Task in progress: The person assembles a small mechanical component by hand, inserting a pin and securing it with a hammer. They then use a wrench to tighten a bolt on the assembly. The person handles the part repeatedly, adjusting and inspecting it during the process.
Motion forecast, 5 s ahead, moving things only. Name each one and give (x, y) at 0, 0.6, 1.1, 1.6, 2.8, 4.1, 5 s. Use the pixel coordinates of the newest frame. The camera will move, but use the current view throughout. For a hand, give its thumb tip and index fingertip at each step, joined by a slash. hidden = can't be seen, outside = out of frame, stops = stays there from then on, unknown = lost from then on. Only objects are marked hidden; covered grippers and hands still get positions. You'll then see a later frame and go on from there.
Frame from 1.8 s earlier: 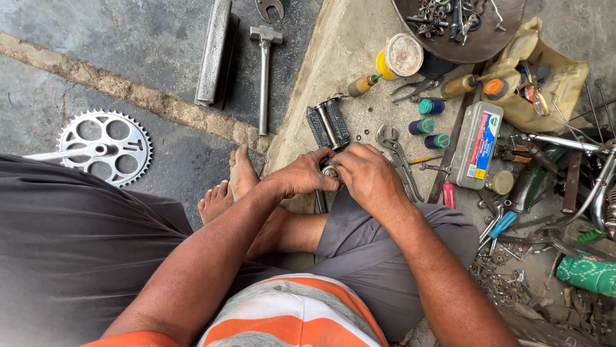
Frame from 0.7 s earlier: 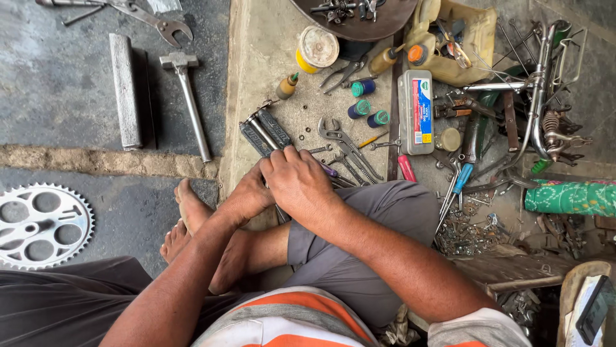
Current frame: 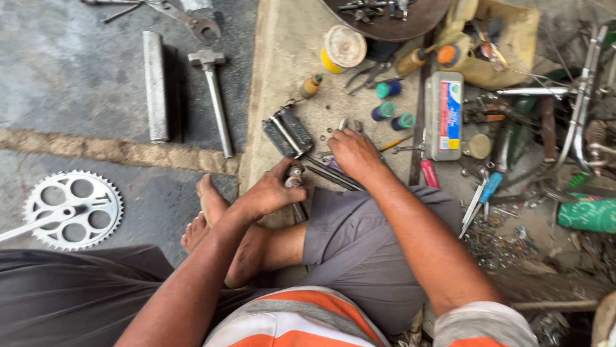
small steel wrench: (342, 127) (327, 139) (298, 163) (317, 173) (299, 166) (289, 166) (298, 166)
right hand: (338, 150)/(336, 149) (330, 145)/(320, 138) (299, 153)/(299, 152) (327, 179)/(324, 178) (306, 157)/(300, 154) (287, 158)/(280, 162) (301, 161)/(306, 156)

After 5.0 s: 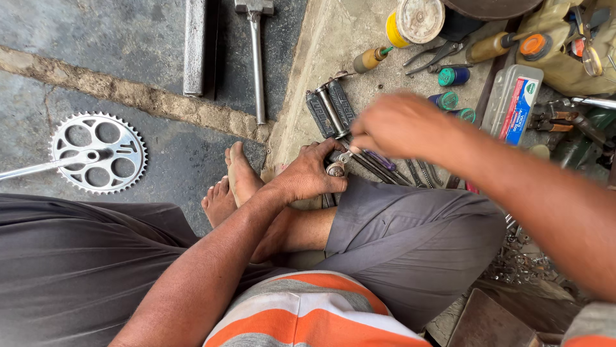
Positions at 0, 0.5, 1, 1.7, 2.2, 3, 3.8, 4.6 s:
small steel wrench: (347, 154) (363, 153) (344, 154) (349, 174) (349, 155) (347, 155) (355, 171) (347, 157)
right hand: (354, 151)/(359, 145) (378, 153)/(372, 148) (341, 142)/(331, 147) (355, 176)/(355, 189) (359, 149)/(354, 145) (351, 146)/(349, 140) (368, 174)/(366, 182) (357, 148)/(356, 145)

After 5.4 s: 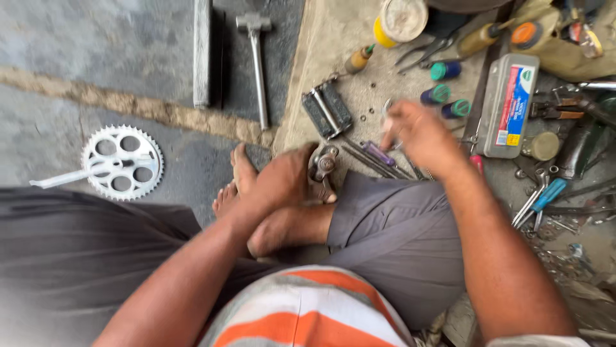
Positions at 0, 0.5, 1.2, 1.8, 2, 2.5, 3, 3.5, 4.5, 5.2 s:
bicycle pedal with plain chrome crank arm: (322, 164) (328, 166) (326, 165) (322, 168) (322, 168) (317, 167) (335, 155) (390, 172) (458, 116) outside
small steel wrench: (388, 116) (395, 147) stops
left hand: (329, 189)/(318, 140) (319, 175)/(320, 160) (314, 172)/(322, 159) (259, 144)/(267, 122) (265, 145)/(272, 129) (274, 165)/(274, 155) (328, 163)/(329, 151) (339, 174)/(330, 165) (425, 145)/(417, 144) (474, 105)/(462, 82)
right hand: (388, 129)/(383, 122) (335, 177)/(336, 154) (335, 176)/(334, 154) (337, 218)/(335, 215) (353, 230)/(347, 226) (314, 188)/(324, 159) (361, 182)/(373, 179) (438, 219)/(438, 192) (531, 163)/(525, 151) outside

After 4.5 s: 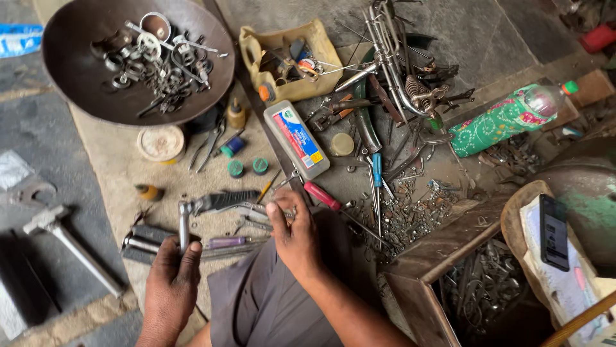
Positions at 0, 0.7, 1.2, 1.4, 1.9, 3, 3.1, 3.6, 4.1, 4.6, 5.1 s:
bicycle pedal with plain chrome crank arm: (212, 204) (316, 37) (342, 38) (346, 67) stops
black bicycle pedal with rusty end plate: (152, 245) (152, 245) (152, 245) (152, 245) (152, 245) (89, 285) (80, 303) (159, 283) (151, 284) (149, 286) (171, 269)
chrome chainring with crank arm: outside outside outside outside outside outside outside outside outside (166, 342) (166, 342)
left hand: (199, 245)/(199, 245) (196, 202)/(189, 184) unknown
right hand: (264, 211)/(266, 200) (316, 78)/(323, 74) (351, 49)/(361, 46) (353, 56)/(358, 54) (209, 201)/(204, 194) (70, 315)/(56, 298) (50, 337)/(36, 320) (144, 301)/(157, 274) (140, 293)/(151, 270) (133, 309)/(129, 277) (158, 288)/(154, 263)

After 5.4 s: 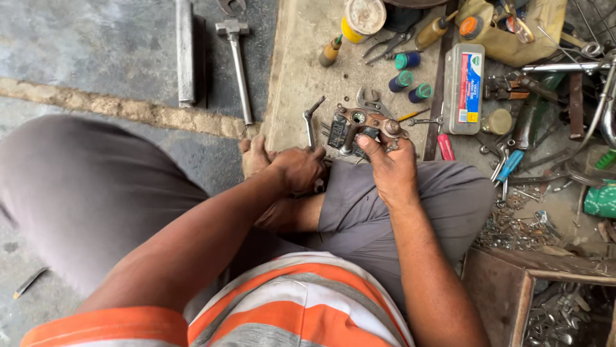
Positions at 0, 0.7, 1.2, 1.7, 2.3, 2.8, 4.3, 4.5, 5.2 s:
black bicycle pedal with rusty end plate: (362, 131) (353, 114) (343, 81) (334, 85) (320, 95) (316, 99) (314, 96) stops
chrome chainring with crank arm: (318, 173) (318, 164) (320, 132) (319, 130) (314, 142) (313, 150) (320, 165) (319, 168) (326, 165)
steel tongue-and-groove pliers: (372, 103) (372, 103) (372, 103) (372, 103) (372, 103) (372, 103) (384, 105) (397, 113) (431, 145)
left hand: (312, 178)/(314, 176) (308, 140)/(302, 100) (309, 72)/(316, 48) (302, 77)/(308, 54) (293, 86)/(298, 69) (289, 88)/(294, 78) (313, 104)/(316, 82) (307, 106)/(307, 83) (336, 150)/(337, 126)
right hand: (358, 138)/(363, 116) (351, 120)/(353, 98) (336, 86)/(338, 64) (329, 85)/(329, 67) (315, 98)/(317, 73) (310, 103)/(310, 80) (379, 115)/(391, 102) (396, 121)/(402, 115) (398, 126)/(399, 119)

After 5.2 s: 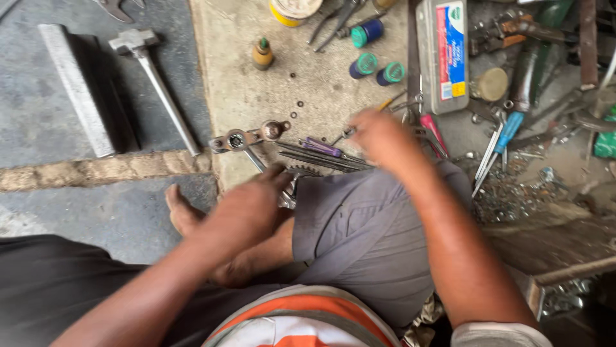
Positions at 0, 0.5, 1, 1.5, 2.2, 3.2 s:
chrome chainring with crank arm: (295, 185) (288, 170) (286, 198) stops
left hand: (288, 206)/(284, 169) (290, 187)/(295, 161) (202, 21)/(189, 1) (220, 4)/outside outside (219, 1)/outside
right hand: (365, 136)/(366, 125) (327, 163)/(329, 146) (323, 130)/(326, 119) outside outside outside

